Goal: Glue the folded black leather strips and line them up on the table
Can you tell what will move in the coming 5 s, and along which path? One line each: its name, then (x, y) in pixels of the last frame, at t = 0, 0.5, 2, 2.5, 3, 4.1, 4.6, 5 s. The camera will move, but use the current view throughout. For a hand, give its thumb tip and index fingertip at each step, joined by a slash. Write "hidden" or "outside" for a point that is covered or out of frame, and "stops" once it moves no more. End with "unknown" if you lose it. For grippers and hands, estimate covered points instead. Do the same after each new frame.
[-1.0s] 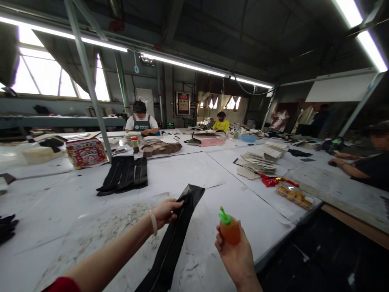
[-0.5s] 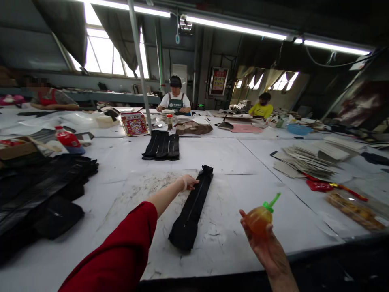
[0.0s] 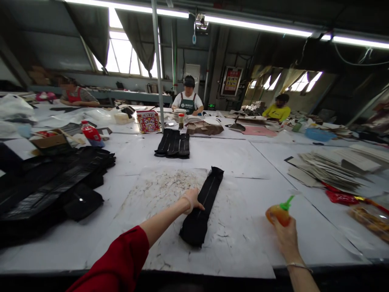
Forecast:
orange glue bottle with green nozzle: (278, 214) (276, 223) stops
black leather zipper strip: (204, 206) (206, 207) (206, 148) (196, 148) (194, 146) stops
black leather zipper strip: hidden hidden hidden hidden hidden (107, 167) (192, 215) (194, 209)
left hand: (204, 211)/(198, 195) (208, 208)/(207, 202) (155, 206)/(159, 190) unknown
right hand: (270, 213)/(279, 212) (276, 232)/(281, 235) (199, 146)/(203, 145) (191, 147)/(193, 146) (190, 145)/(194, 145) unknown

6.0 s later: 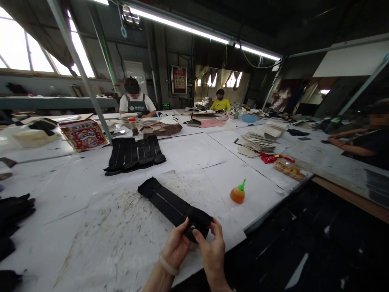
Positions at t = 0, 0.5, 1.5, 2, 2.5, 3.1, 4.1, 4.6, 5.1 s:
orange glue bottle with green nozzle: (238, 194) (238, 194) (238, 194) (238, 194) (238, 194) (238, 186) (194, 199) (190, 195) (190, 195)
black leather zipper strip: (173, 209) (168, 211) (168, 216) (168, 218) (167, 221) (164, 230) (161, 234) stops
left hand: (188, 219)/(192, 213) (188, 229)/(187, 224) (185, 234)/(184, 240) (182, 241)/(186, 216) (179, 237)/(179, 227) (171, 240)/(171, 230) (164, 242)/(168, 231) (161, 241)/(167, 231) (161, 242)/(167, 233)
right hand: (199, 229)/(205, 225) (200, 236)/(186, 227) (181, 234)/(184, 223) (178, 232)/(182, 225) (235, 200)/(246, 191) (243, 185)/(235, 182) (193, 206)/(192, 183) (193, 201)/(187, 181) (194, 199)/(186, 181)

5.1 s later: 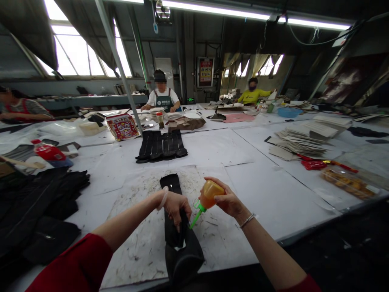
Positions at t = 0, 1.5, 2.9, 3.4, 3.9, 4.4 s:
orange glue bottle with green nozzle: (210, 195) (237, 199) (265, 198) (270, 201) (277, 197) (279, 194)
black leather zipper strip: (177, 227) (183, 221) (192, 204) (194, 200) (193, 206) (196, 205)
left hand: (179, 235)/(185, 227) (184, 216)/(186, 210) (197, 199)/(196, 197) (200, 195)/(199, 193) (206, 189)/(202, 188) (207, 187)/(203, 186)
right hand: (215, 199)/(206, 178) (243, 203)/(232, 184) (269, 200)/(263, 181) (275, 204)/(268, 185) (283, 198)/(274, 185) (282, 195)/(284, 183)

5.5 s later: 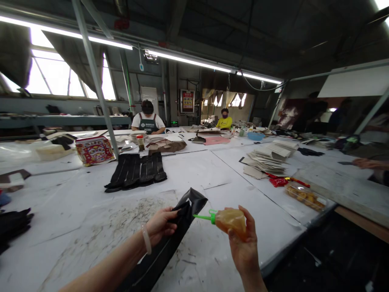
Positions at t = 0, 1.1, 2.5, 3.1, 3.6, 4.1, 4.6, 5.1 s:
orange glue bottle with green nozzle: (230, 221) (235, 244) (238, 222) stops
black leather zipper strip: (164, 247) (160, 246) (174, 235) (172, 237) (172, 235) (179, 231) (172, 236) (173, 243)
left hand: (184, 211)/(179, 212) (150, 262)/(150, 241) (176, 234)/(186, 240) (174, 238)/(184, 244) (184, 251)/(184, 248) (191, 252)/(192, 244) (187, 262)/(185, 250) (180, 278)/(182, 255)
right hand: (232, 226)/(241, 208) (241, 241)/(231, 235) (178, 288)/(176, 273) (179, 277)/(178, 272) (190, 250)/(190, 259) (203, 263)/(212, 257) (192, 274)/(182, 264) (181, 269)/(183, 259)

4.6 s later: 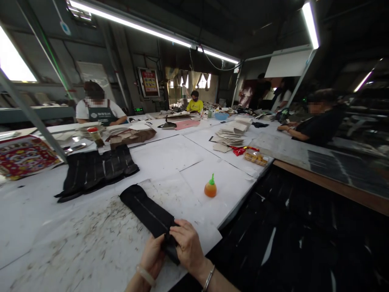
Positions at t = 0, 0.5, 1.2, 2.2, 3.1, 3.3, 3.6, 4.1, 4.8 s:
orange glue bottle with green nozzle: (210, 189) (210, 189) (210, 189) (208, 188) (183, 198) (176, 201) (172, 201) (169, 198) (167, 197)
black leather zipper strip: (153, 218) (155, 223) (155, 225) (153, 231) (144, 244) stops
left hand: (171, 233)/(167, 225) (166, 246)/(165, 229) (162, 244)/(155, 236) (159, 246)/(161, 233) (143, 252)/(153, 239) stops
right hand: (177, 239)/(166, 236) (166, 240)/(166, 232) (164, 239)/(164, 237) (206, 192)/(209, 186) (183, 202)/(184, 183) (177, 209)/(177, 185) (172, 211)/(170, 185) (174, 207)/(166, 184) (169, 202)/(163, 184)

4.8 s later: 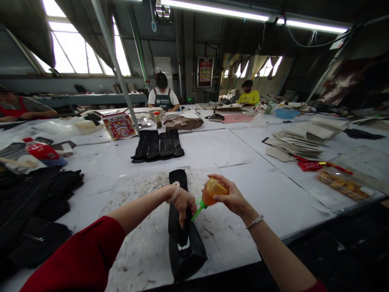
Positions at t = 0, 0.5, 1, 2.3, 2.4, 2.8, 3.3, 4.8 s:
orange glue bottle with green nozzle: (213, 192) (215, 193) (223, 197) (256, 201) (258, 201) (264, 202) (269, 207) (273, 200)
black leather zipper strip: (182, 225) (182, 225) (182, 223) (191, 209) (192, 207) (196, 205) (197, 198) (192, 206)
left hand: (181, 230)/(189, 225) (181, 229)/(189, 224) (180, 225)/(186, 218) (192, 204)/(193, 200) (193, 203)/(194, 199) (196, 199)/(196, 195) (199, 192)/(200, 190) (208, 181)/(202, 181)
right hand: (214, 198)/(210, 176) (217, 199)/(210, 177) (228, 201)/(218, 180) (261, 200)/(254, 186) (263, 200)/(257, 187) (268, 202)/(264, 188) (273, 208)/(270, 190) (276, 198)/(279, 190)

